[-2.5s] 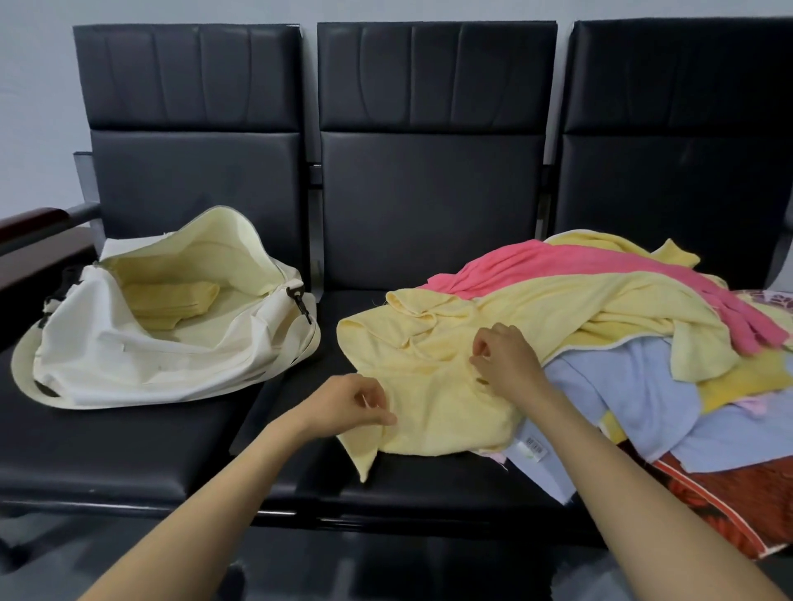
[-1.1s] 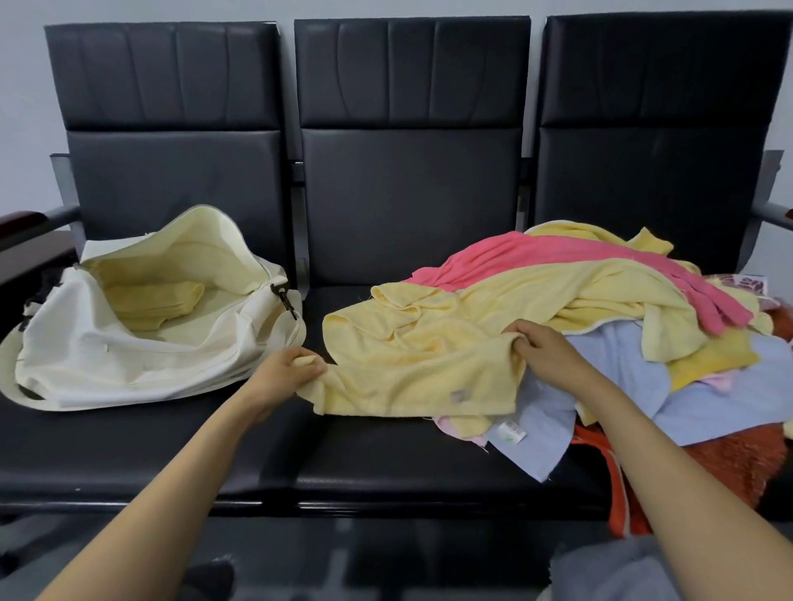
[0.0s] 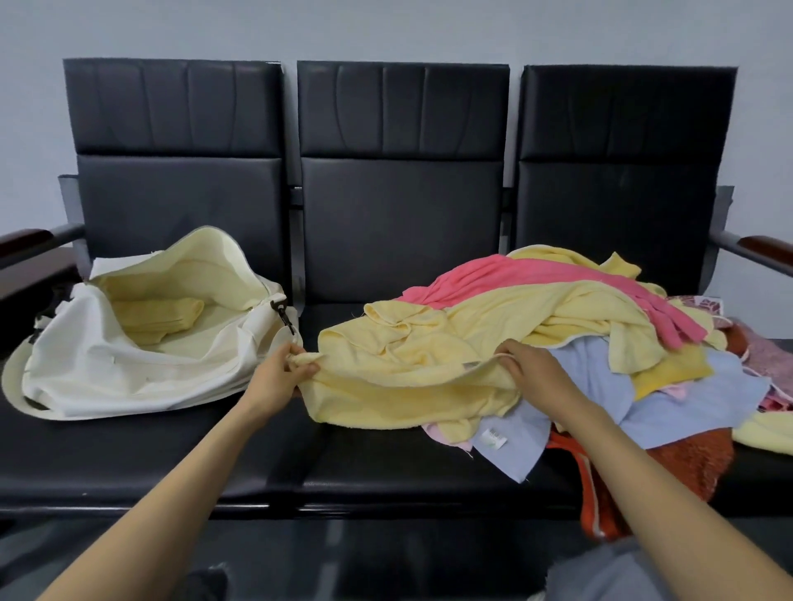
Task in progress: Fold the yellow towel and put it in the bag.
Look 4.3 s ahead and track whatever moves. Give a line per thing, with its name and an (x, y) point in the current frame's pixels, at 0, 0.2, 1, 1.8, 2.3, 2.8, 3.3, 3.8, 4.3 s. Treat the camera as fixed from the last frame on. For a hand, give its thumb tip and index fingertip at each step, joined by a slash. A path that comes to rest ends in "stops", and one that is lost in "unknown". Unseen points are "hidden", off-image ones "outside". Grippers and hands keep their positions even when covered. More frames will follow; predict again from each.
pale yellow towel: (403, 372) (423, 352) (399, 323) (390, 420) (390, 420) (392, 418) (398, 404) (405, 265) (414, 278)
left hand: (316, 363)/(308, 363) (304, 295)/(303, 310) (275, 220)/(277, 229) (272, 366)/(272, 378) (288, 387)/(284, 399) (306, 407)/(293, 403) (297, 352)/(292, 331) (238, 136)/(238, 101) (250, 109)/(244, 78)
right hand: (499, 356)/(497, 361) (540, 288)/(538, 292) (516, 214)/(516, 224) (498, 354)/(499, 365) (470, 377)/(478, 378) (468, 374)/(477, 375) (490, 362)/(465, 343) (557, 141)/(546, 95) (572, 124)/(559, 80)

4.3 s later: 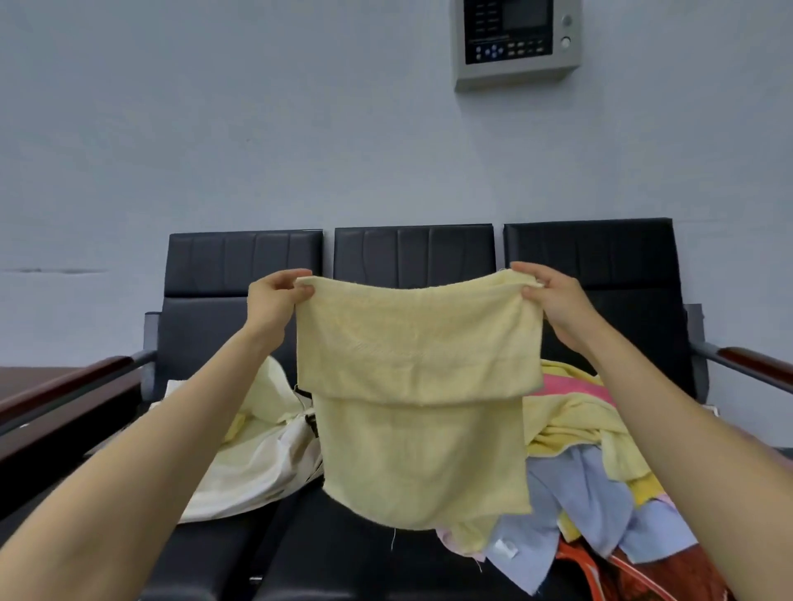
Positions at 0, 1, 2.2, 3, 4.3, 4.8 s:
pale yellow towel: (421, 397) (414, 430) (406, 480) (407, 528) (364, 532) (414, 540)
left hand: (313, 289)/(311, 271) (294, 299)/(293, 283) (292, 348)/(293, 351) (299, 531)/(297, 528) (292, 490)/(287, 467) (407, 500)/(413, 458)
right hand: (520, 291)/(508, 265) (523, 293)/(517, 286) (498, 335)/(499, 342) (517, 526)/(519, 529) (395, 548)/(385, 518) (433, 508)/(430, 498)

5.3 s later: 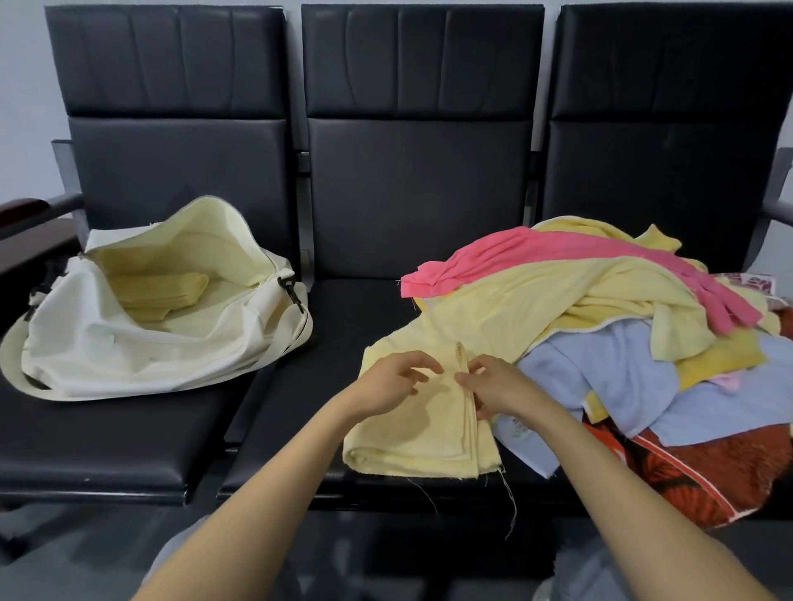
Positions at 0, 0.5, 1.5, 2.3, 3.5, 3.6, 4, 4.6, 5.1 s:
pale yellow towel: (421, 424) (424, 408) (414, 358) (412, 352) (195, 272) (188, 279) (157, 306) (155, 294) (165, 301)
left hand: (400, 378)/(440, 373) (384, 399)/(363, 382) (374, 355)/(376, 308) (364, 371)/(358, 343) (152, 276)/(119, 255) (144, 280)/(122, 261) (101, 303)/(82, 277) (157, 315)/(161, 317) (172, 305)/(171, 304)
right hand: (456, 373)/(464, 373) (467, 384)/(484, 368) (443, 355)/(443, 309) (454, 359)/(460, 330) (218, 263)/(235, 248) (208, 271)/(227, 257) (182, 300)/(213, 272) (185, 297)/(184, 289) (189, 310)/(174, 302)

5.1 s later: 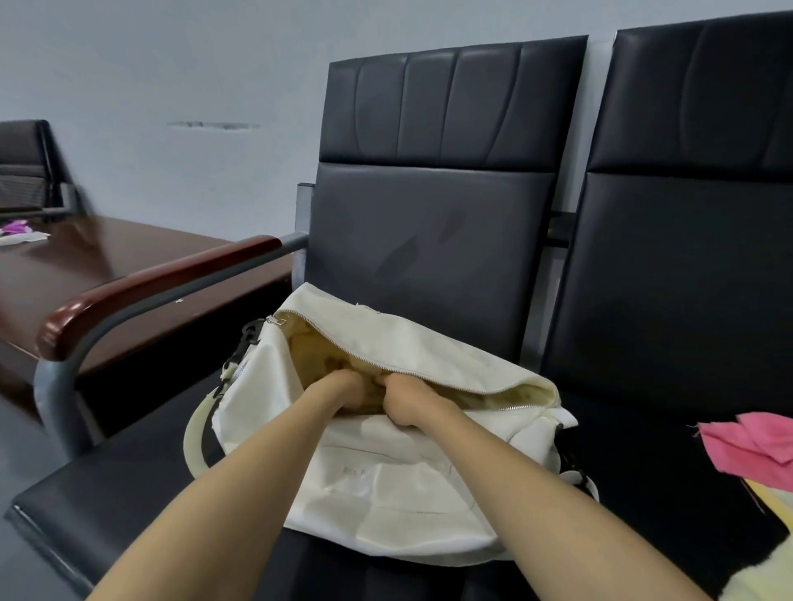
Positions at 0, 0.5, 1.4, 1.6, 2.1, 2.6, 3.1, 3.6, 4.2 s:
pale yellow towel: (762, 580) (762, 580) (762, 580) (762, 580) (762, 580) (762, 580) outside outside outside
white shoulder bag: (384, 440) (392, 437) (381, 431) (382, 429) (367, 414) stops
left hand: (374, 388)/(368, 382) (404, 344)/(409, 330) (478, 474)/(474, 473) (468, 427)/(475, 417) outside outside outside outside outside
right hand: (392, 400)/(373, 380) (448, 356)/(474, 317) (510, 354)/(493, 314) (506, 353)/(483, 335) outside outside outside outside outside

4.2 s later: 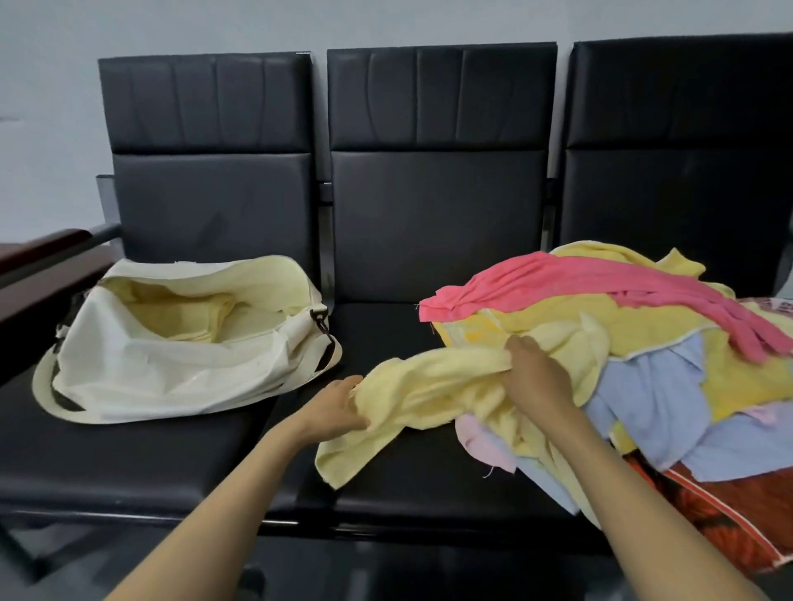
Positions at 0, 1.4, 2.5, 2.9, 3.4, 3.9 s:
pale yellow towel: (465, 382) (425, 351) (434, 372) (420, 372) (425, 369) (448, 313)
left hand: (372, 419)/(366, 378) (434, 424)/(417, 378) (373, 401)/(376, 397) (363, 423)/(359, 414) (333, 406)/(344, 394) (297, 224)/(307, 236)
right hand: (515, 365)/(508, 350) (461, 297)/(453, 271) (500, 386)/(498, 382) (438, 456)/(459, 438) (524, 391)/(513, 388) (613, 235)/(595, 240)

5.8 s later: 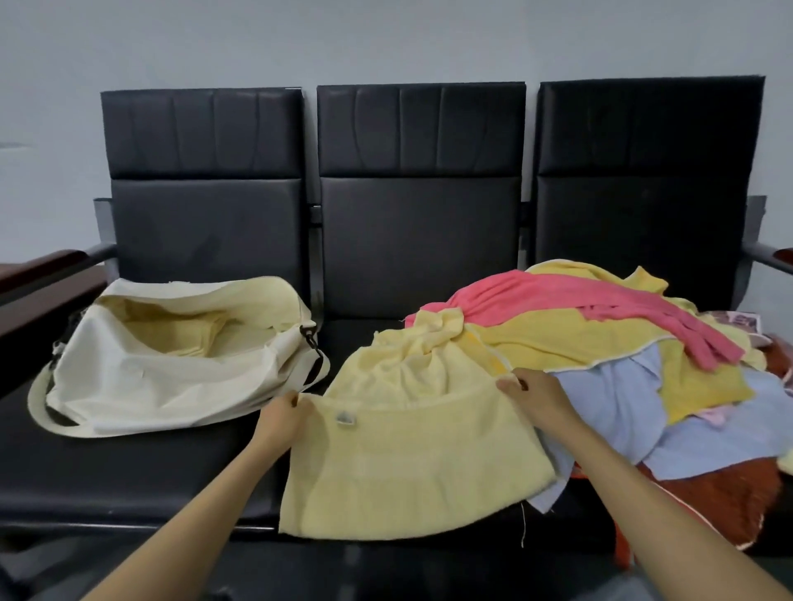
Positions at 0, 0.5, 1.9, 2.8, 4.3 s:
pale yellow towel: (415, 440) (411, 438) (413, 293) (436, 283) (429, 332)
left hand: (304, 399)/(303, 415) (322, 428)/(316, 423) (263, 186)/(258, 144) (266, 144)/(269, 117) (229, 121)/(241, 129)
right hand: (497, 382)/(517, 397) (479, 398)/(481, 388) (612, 171)/(586, 123) (618, 154)/(603, 114) (634, 125)/(643, 133)

